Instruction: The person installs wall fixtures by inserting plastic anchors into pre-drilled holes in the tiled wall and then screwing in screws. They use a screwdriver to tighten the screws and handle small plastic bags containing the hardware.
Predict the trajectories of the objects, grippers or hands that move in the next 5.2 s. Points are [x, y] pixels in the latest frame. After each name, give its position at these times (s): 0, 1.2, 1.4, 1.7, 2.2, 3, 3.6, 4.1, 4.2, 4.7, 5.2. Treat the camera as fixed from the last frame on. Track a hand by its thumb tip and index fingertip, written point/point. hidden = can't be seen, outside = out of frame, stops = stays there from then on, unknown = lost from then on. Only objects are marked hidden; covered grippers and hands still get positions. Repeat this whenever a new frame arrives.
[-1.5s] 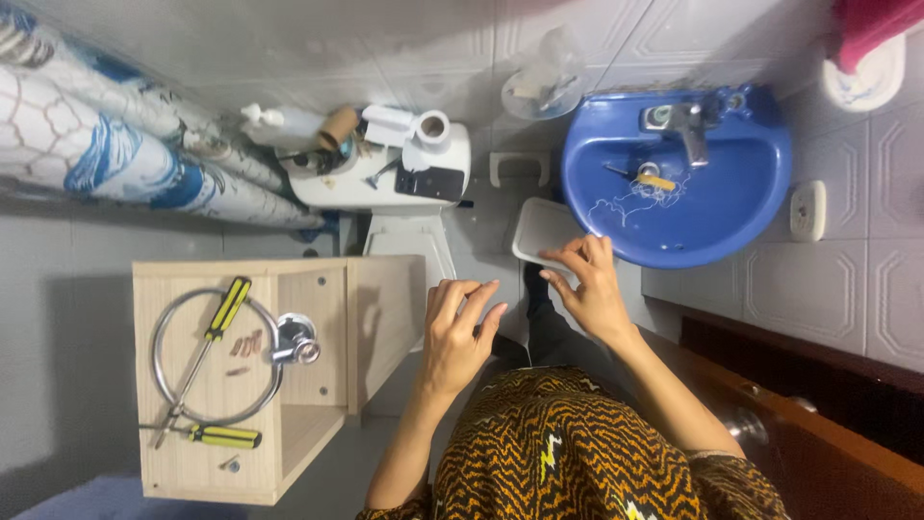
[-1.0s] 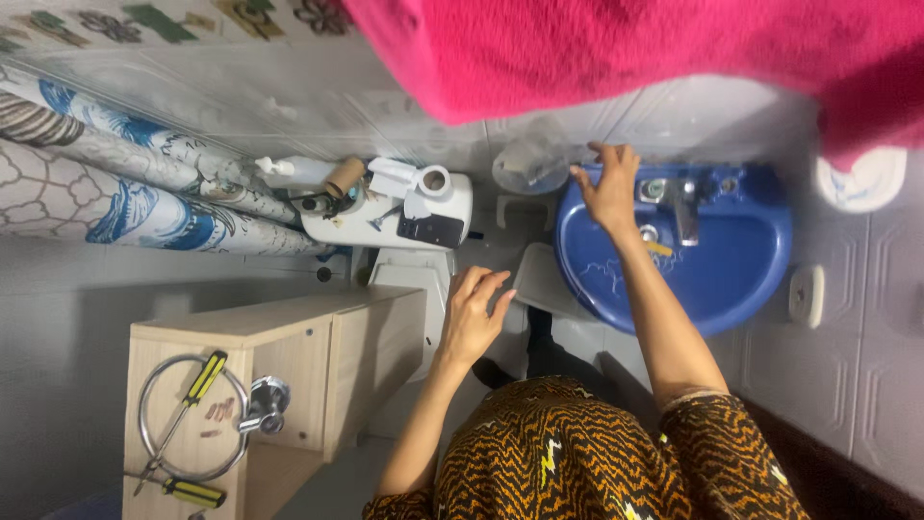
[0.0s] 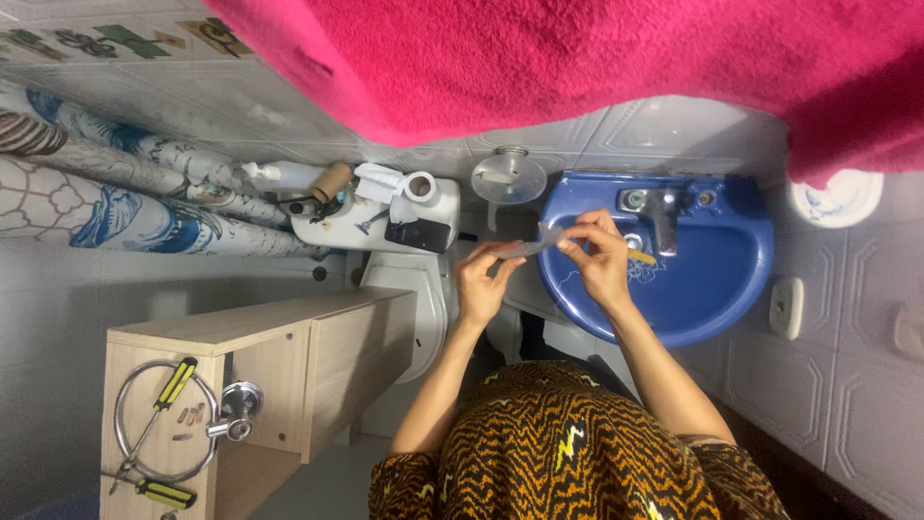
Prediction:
clear plastic bag: [531, 246] [497, 316] [496, 320] [494, 320] [491, 335] [482, 308] [474, 292] [465, 304] stops
left hand: [517, 259]/[513, 238] [473, 312]/[461, 271] [476, 301]/[480, 286] [479, 304]/[482, 300] [479, 321]/[478, 317] [475, 310]/[468, 309] [467, 303]/[469, 294] [469, 304]/[473, 297] [470, 305]/[472, 299] [475, 308]/[469, 309] [470, 307]/[463, 307]
right hand: [555, 245]/[560, 235] [518, 299]/[520, 294] [514, 307]/[512, 300] [512, 317]/[512, 310] [518, 327]/[511, 326] [491, 313]/[488, 307] [478, 321]/[473, 302] [468, 327]/[479, 301] [468, 329]/[477, 302] [482, 318]/[482, 315] [496, 317]/[493, 304]

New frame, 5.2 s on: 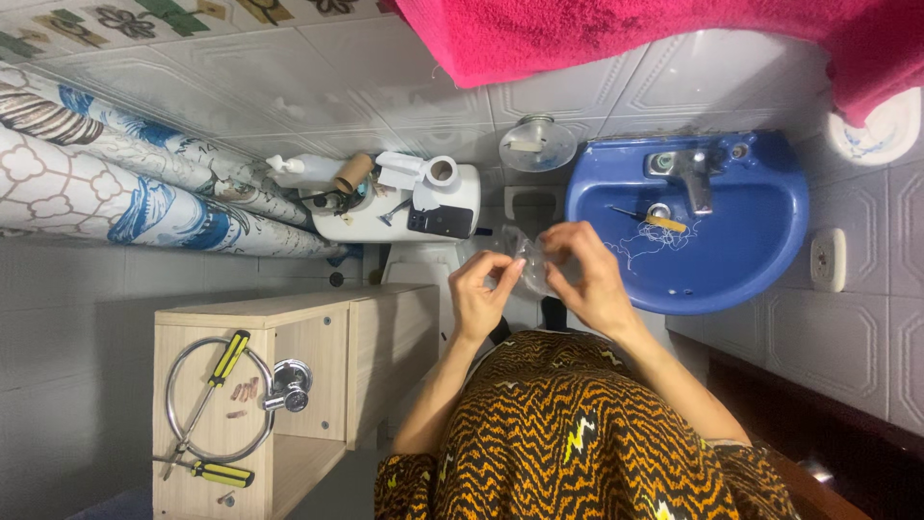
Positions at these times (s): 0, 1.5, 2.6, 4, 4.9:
clear plastic bag: [523, 260] [548, 257] [550, 267] [536, 142] [536, 142]
left hand: [520, 263]/[512, 265] [519, 268]/[526, 262] [529, 270]/[533, 267] [495, 246]/[502, 242] [435, 351]/[425, 349]
right hand: [549, 267]/[547, 252] [565, 272]/[543, 254] [549, 273]/[548, 254] [561, 100]/[560, 91] [454, 336]/[442, 326]

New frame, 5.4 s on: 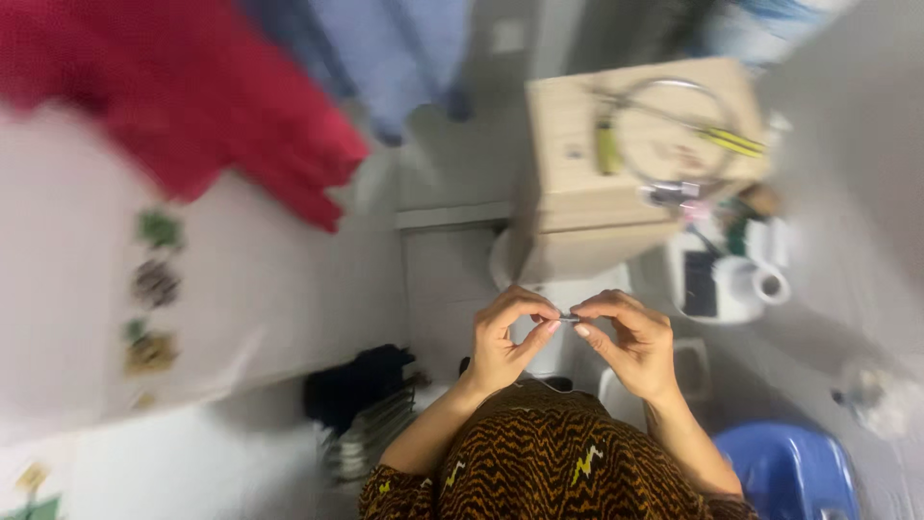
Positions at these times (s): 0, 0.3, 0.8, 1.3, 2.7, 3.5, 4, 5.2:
gray plastic wall anchor: [569, 318] [414, 348] [243, 472] outside hidden hidden hidden hidden
left hand: [556, 323]/[553, 316] [414, 350]/[408, 345] [272, 464]/[253, 469] outside outside outside unknown
right hand: [578, 331]/[580, 314] [439, 351]/[433, 335] [285, 442]/[268, 438] outside unknown

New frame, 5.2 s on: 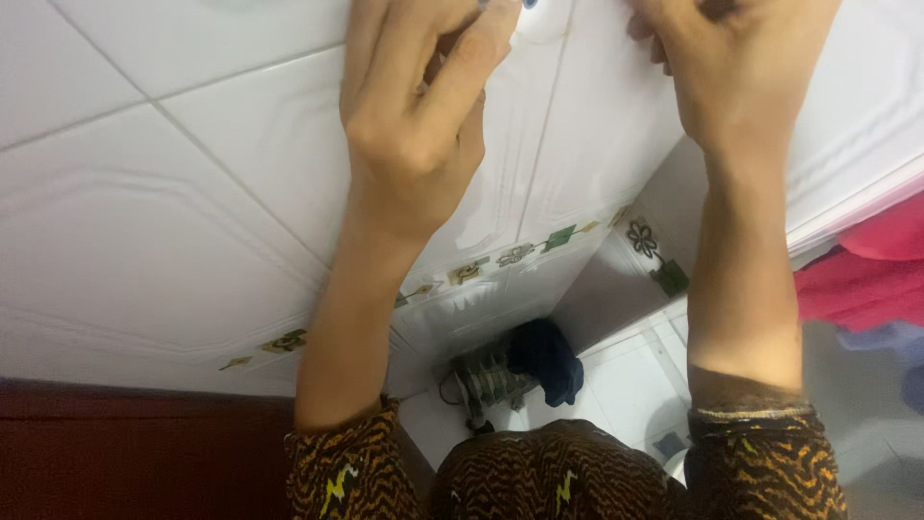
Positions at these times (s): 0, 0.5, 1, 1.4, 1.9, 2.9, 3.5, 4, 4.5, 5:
gray plastic wall anchor: hidden hidden hidden hidden hidden hidden hidden hidden [647, 2] [661, 347]
left hand: [482, 35]/[512, 4] [493, 36]/[509, 1] [506, 35]/[509, 0] [519, 54]/[515, 4] [524, 55]/[512, 5] [520, 68]/[521, 9] [526, 66]/[521, 11] [518, 72]/[519, 12] [528, 71]/[525, 20] [653, 262]/[649, 239]
right hand: outside/[646, 16] outside/[633, 6] outside/[651, 1] outside outside outside outside outside [682, 35]/[684, 32] [662, 356]/[670, 354]

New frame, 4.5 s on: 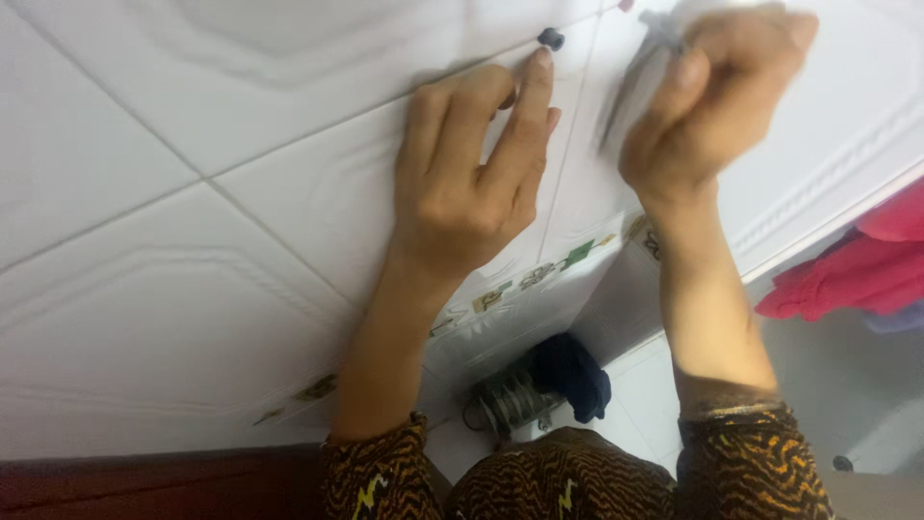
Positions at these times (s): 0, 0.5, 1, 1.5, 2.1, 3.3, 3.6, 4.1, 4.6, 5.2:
gray plastic wall anchor: [661, 29] [696, 357] outside outside outside outside outside outside outside hidden
left hand: [549, 105]/[548, 60] [686, 273]/[680, 251] outside outside outside outside outside outside outside outside
right hand: [696, 55]/[695, 51] [703, 365]/[711, 362] outside outside outside outside outside outside outside outside

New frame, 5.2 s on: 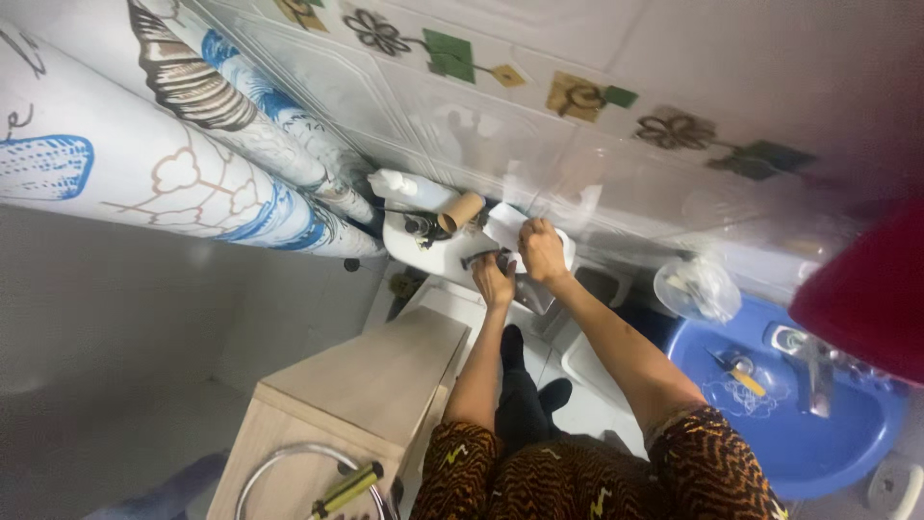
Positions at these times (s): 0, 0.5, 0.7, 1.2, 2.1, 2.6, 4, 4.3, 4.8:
gray plastic wall anchor: hidden hidden hidden hidden hidden hidden [604, 348] [618, 373] [611, 375]
folded white paper: [505, 225] [522, 233] [532, 237] [506, 221] [503, 219] [531, 257] [578, 329] [576, 356] [589, 387]
left hand: [517, 253]/[499, 241] [498, 254]/[495, 253] [498, 252]/[496, 248] [502, 266]/[501, 256] [496, 221]/[490, 225] [522, 267]/[523, 243] [549, 360]/[564, 329] [565, 356]/[561, 333] [573, 385]/[570, 359]
right hand: [519, 243]/[519, 234] [544, 246]/[550, 238] [549, 251]/[553, 245] [524, 234]/[524, 227] [521, 244]/[520, 235] [542, 277]/[538, 259] [614, 355]/[611, 350] [619, 385]/[621, 375] [624, 379]/[622, 371]

